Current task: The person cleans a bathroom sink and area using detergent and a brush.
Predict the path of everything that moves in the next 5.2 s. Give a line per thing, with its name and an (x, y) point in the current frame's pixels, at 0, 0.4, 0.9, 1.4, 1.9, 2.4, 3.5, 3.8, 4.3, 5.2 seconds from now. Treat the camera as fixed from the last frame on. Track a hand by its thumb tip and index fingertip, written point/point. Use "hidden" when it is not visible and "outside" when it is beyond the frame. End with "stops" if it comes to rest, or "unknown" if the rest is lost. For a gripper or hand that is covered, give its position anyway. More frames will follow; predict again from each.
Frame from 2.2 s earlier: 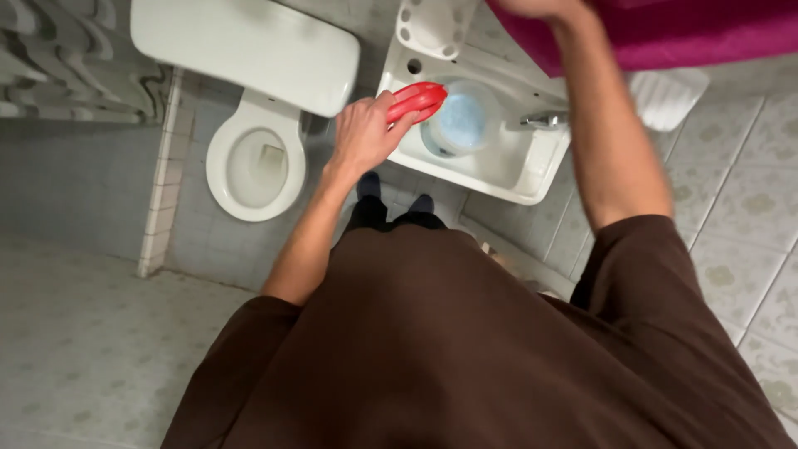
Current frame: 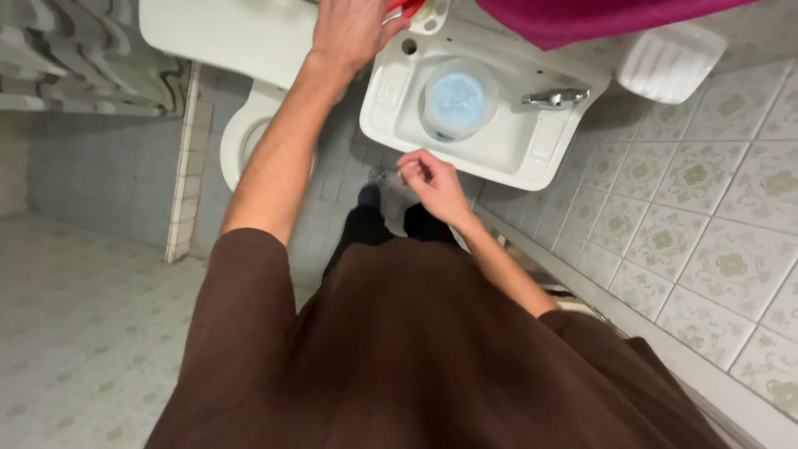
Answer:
red scrub brush with yellow bristles: hidden outside outside outside (432, 3) outside (434, 65) (539, 105) (674, 125) (444, 117)
translucent plastic tub of blue detergent: (458, 99) (458, 99) (458, 99) (458, 99) (458, 99) (458, 99) (458, 99) (458, 99) (458, 99) (483, 111)
right hand: (407, 170)/(403, 164) (420, 164)/(417, 156) (396, 140)/(394, 139) (393, 156)/(390, 151) (404, 171)/(401, 164) (408, 181)/(406, 174) (484, 217)/(484, 209) (530, 232)/(530, 224) (578, 214)/(574, 208) (519, 136)/(515, 140)

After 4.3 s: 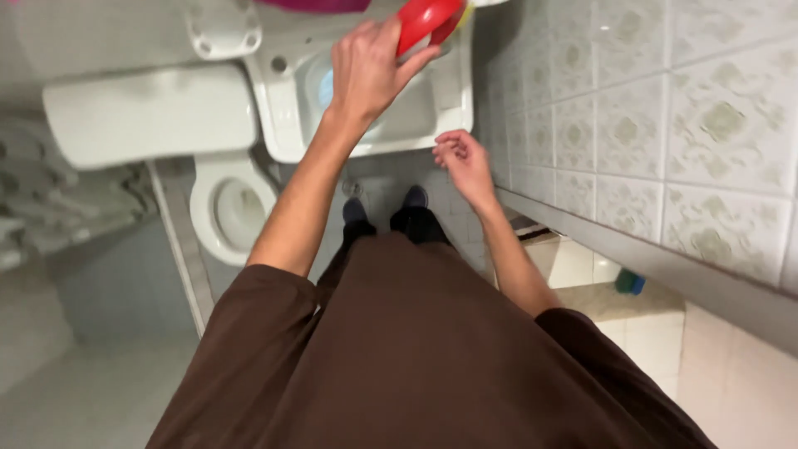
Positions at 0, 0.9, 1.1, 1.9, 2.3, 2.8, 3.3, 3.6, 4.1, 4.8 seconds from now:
red scrub brush with yellow bristles: (429, 20) (269, 108) (262, 110) (139, 241) (109, 288) (38, 398) outside outside (28, 417) (105, 274)
translucent plastic tub of blue detergent: (327, 86) (361, 92) (373, 91) (301, 137) (258, 186) (179, 272) (161, 322) (158, 336) (159, 316) (248, 219)
left hand: (432, 52)/(403, 23) (284, 120)/(260, 130) (276, 121)/(255, 132) (156, 237)/(151, 261) (127, 286)/(127, 310) (57, 392)/(59, 417) outside outside (43, 414)/(44, 435) (117, 282)/(108, 284)
right hand: (440, 145)/(436, 141) (378, 99)/(378, 104) (386, 102)/(388, 104) (306, 153)/(302, 152) (252, 200)/(257, 200) (169, 288)/(174, 281) (143, 340)/(153, 328) (137, 353)/(147, 342) (147, 329)/(153, 325) (242, 262)/(244, 252)

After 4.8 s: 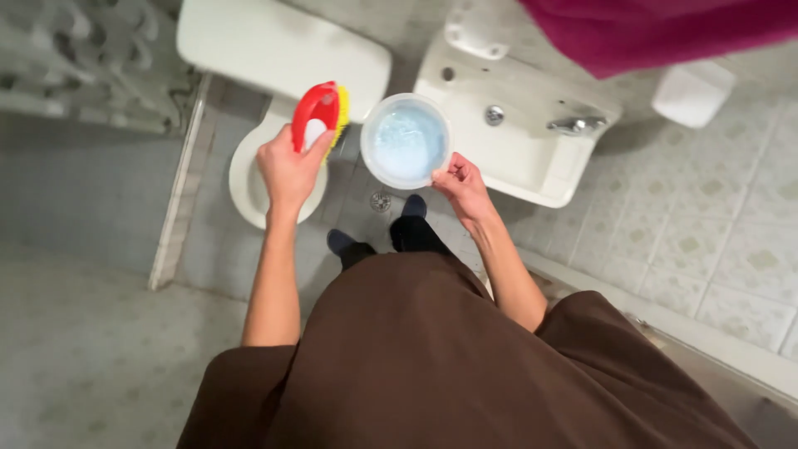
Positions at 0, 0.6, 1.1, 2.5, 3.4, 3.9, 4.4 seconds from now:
red scrub brush with yellow bristles: (319, 117) (543, 60) (543, 89) (701, 69) outside outside outside
translucent plastic tub of blue detergent: (407, 141) (536, 96) (552, 95) stops
left hand: (329, 131)/(311, 130) (536, 75)/(520, 55) (532, 88)/(532, 82) (674, 87)/(671, 73) (784, 75)/(787, 47) (797, 67)/(797, 46) outside
right hand: (435, 173)/(436, 165) (555, 122)/(561, 125) (555, 106)/(562, 109) (590, 207)/(590, 200) (632, 241)/(629, 228) (650, 237)/(646, 225) (645, 230)/(642, 219)

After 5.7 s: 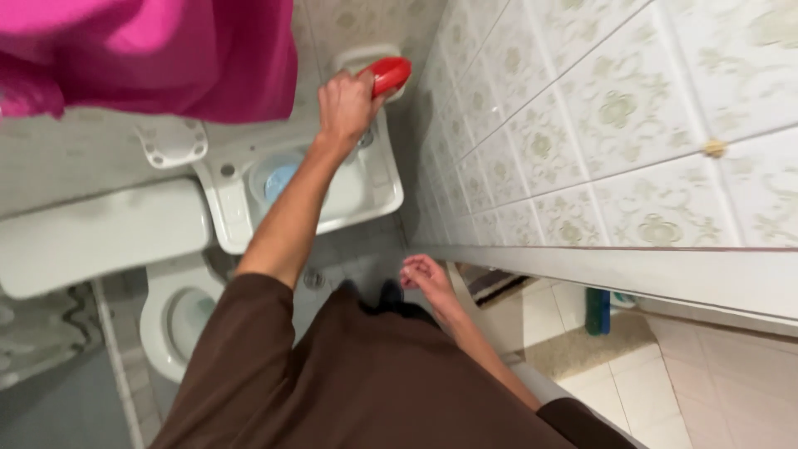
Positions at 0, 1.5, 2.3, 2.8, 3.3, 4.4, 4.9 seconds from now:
red scrub brush with yellow bristles: (385, 76) (256, 195) (203, 226) (225, 242) (275, 230) hidden outside
left hand: (388, 91)/(374, 80) (256, 203)/(264, 210) (196, 238)/(201, 245) (234, 248)/(239, 252) (272, 245)/(280, 241) unknown
right hand: (409, 268)/(406, 262) (252, 286)/(258, 279) (166, 295)/(173, 290) (151, 315)/(168, 298) (235, 336)/(241, 325) (313, 231)/(311, 223) (304, 160)/(303, 149)

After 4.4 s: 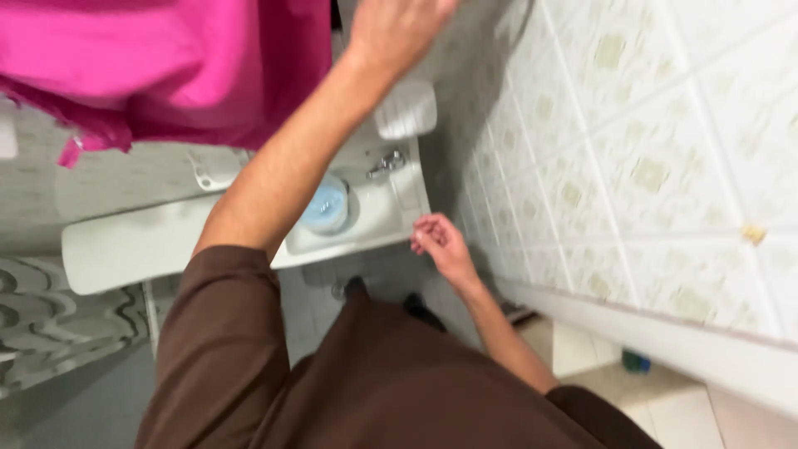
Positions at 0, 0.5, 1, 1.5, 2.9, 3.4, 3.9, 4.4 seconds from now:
red scrub brush with yellow bristles: hidden outside outside (416, 4) outside (408, 31) (415, 47) (421, 95)
right hand: (418, 233)/(415, 225) (419, 164)/(418, 153) (399, 163)/(399, 154) (412, 172)/(411, 165) (418, 204)/(417, 199) stops

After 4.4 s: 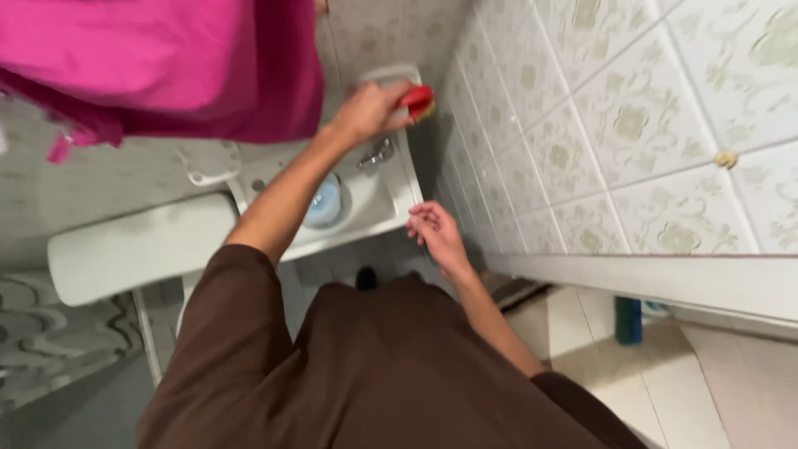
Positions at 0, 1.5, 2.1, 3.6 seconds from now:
red scrub brush with yellow bristles: (410, 102) (400, 92) (403, 137) (420, 192)
left hand: (411, 122)/(411, 93) (404, 114)/(393, 85) (402, 142)/(393, 129) (418, 205)/(413, 184)

